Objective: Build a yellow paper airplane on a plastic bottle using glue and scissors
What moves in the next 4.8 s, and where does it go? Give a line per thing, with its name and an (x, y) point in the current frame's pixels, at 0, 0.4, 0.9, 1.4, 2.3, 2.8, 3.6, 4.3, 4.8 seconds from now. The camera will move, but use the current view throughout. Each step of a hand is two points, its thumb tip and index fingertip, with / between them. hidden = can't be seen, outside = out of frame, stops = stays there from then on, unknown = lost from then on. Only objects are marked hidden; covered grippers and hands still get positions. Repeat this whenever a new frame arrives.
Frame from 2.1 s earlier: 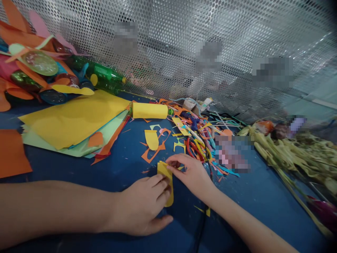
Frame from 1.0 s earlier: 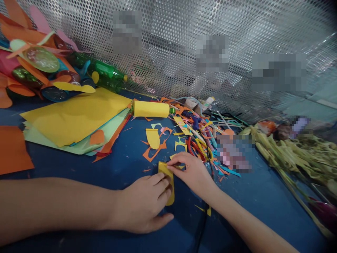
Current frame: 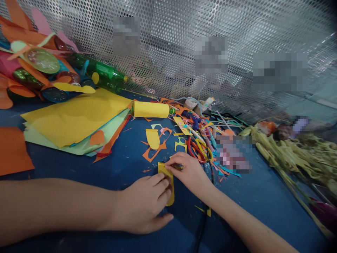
long yellow paper wing: (167, 184) (167, 184) (167, 184) (167, 184) (165, 183) (181, 178) (171, 176) (170, 172) (169, 176)
left hand: (173, 218)/(171, 193) (173, 218)/(172, 193) (173, 217)/(173, 192) (166, 167)/(168, 162) (163, 164)/(166, 165) (161, 163)/(164, 164) (164, 161)/(169, 159) (164, 157)/(167, 155) (165, 157)/(168, 157)
right hand: (169, 165)/(166, 167) (169, 165)/(166, 164) (171, 163)/(169, 164) (178, 163)/(174, 161) (174, 166)/(173, 166) (177, 164)/(181, 160) (181, 153)/(178, 147) (176, 159)/(174, 153) (176, 159)/(174, 157)

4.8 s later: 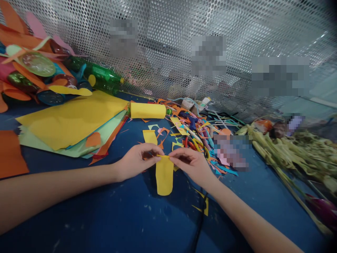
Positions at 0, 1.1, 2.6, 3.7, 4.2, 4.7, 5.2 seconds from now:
long yellow paper wing: (165, 176) (162, 180) (162, 172) (159, 177) (156, 177) (156, 181) (153, 176)
left hand: (161, 157)/(163, 157) (159, 162)/(164, 164) (159, 156)/(162, 156) (161, 159)/(166, 158) (162, 160)/(168, 159) stops
right hand: (171, 159)/(169, 157) (168, 162)/(166, 163) (173, 158)/(168, 158) (172, 159)/(167, 161) (170, 162)/(166, 162) (169, 165)/(167, 166) (168, 166)/(165, 165)

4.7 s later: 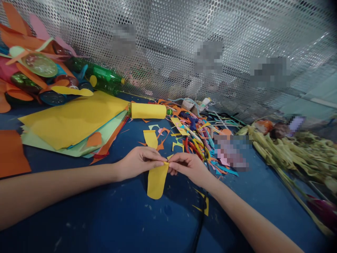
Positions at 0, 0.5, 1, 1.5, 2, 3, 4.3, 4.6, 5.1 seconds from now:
long yellow paper wing: (157, 181) (154, 176) (158, 170) (162, 169) (172, 169) (176, 167) (166, 150) stops
short rounded yellow paper piece: (151, 139) (151, 139) (151, 139) (151, 139) (150, 139) (145, 139) (136, 135) stops
left hand: (163, 164)/(168, 163) (162, 162)/(168, 161) (160, 155)/(162, 153) (157, 150)/(159, 150) (146, 131)/(151, 128) (144, 127)/(149, 125) (144, 126)/(146, 127) stops
right hand: (169, 165)/(168, 166) (168, 165)/(166, 165) (172, 160)/(169, 158) (174, 158)/(169, 156) (173, 155)/(171, 154) (175, 154)/(174, 152) (188, 146)/(183, 143) (210, 134)/(208, 137) (234, 137)/(231, 143)

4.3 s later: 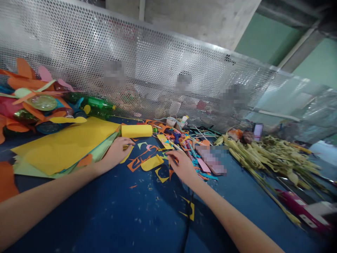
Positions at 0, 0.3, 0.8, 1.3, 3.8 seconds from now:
left hand: (133, 145)/(135, 145) (132, 145)/(135, 146) (132, 146)/(135, 146) (133, 146)/(135, 147) (124, 138)/(122, 126)
right hand: (169, 158)/(166, 156) (186, 146)/(186, 148) (208, 147)/(207, 152) (207, 147)/(206, 152) (181, 135)/(183, 133)

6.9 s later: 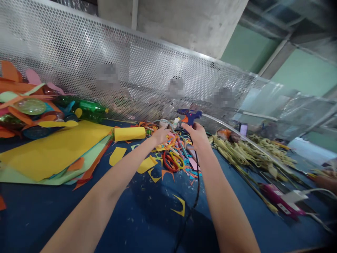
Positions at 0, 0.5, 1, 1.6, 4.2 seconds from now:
green bottle wrapped in yellow paper: (130, 134) (130, 133) (129, 135) (136, 132) (144, 143)
blue hot glue gun: (191, 115) (187, 116) (174, 142) (154, 161) (152, 169)
left hand: (172, 130)/(173, 129) (127, 134)/(126, 121) (120, 141)/(117, 130) (125, 142)/(123, 133) (129, 145)/(131, 142)
right hand: (182, 123)/(184, 124) (178, 126)/(179, 125) (168, 149)/(168, 146) (148, 174)/(148, 168) (147, 177)/(147, 181)

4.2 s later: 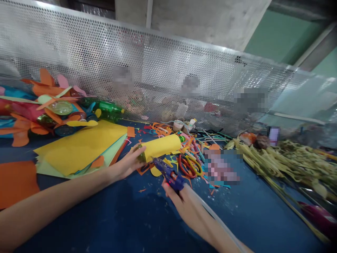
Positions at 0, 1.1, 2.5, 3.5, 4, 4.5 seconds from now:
green bottle wrapped in yellow paper: (161, 146) (160, 146) (158, 146) (149, 138) (151, 140) hidden
blue hot glue gun: (171, 175) (171, 175) (188, 161) (224, 197) (226, 196) (226, 196)
left hand: (146, 147)/(147, 144) (147, 150)/(147, 145) (143, 146)/(144, 142) (134, 138)/(137, 137) (136, 141)/(137, 139) unknown
right hand: (166, 184)/(165, 187) (167, 183)/(167, 197) (184, 162)/(180, 172) (224, 201)/(240, 218) (183, 172)/(183, 172) (172, 161)/(172, 159)

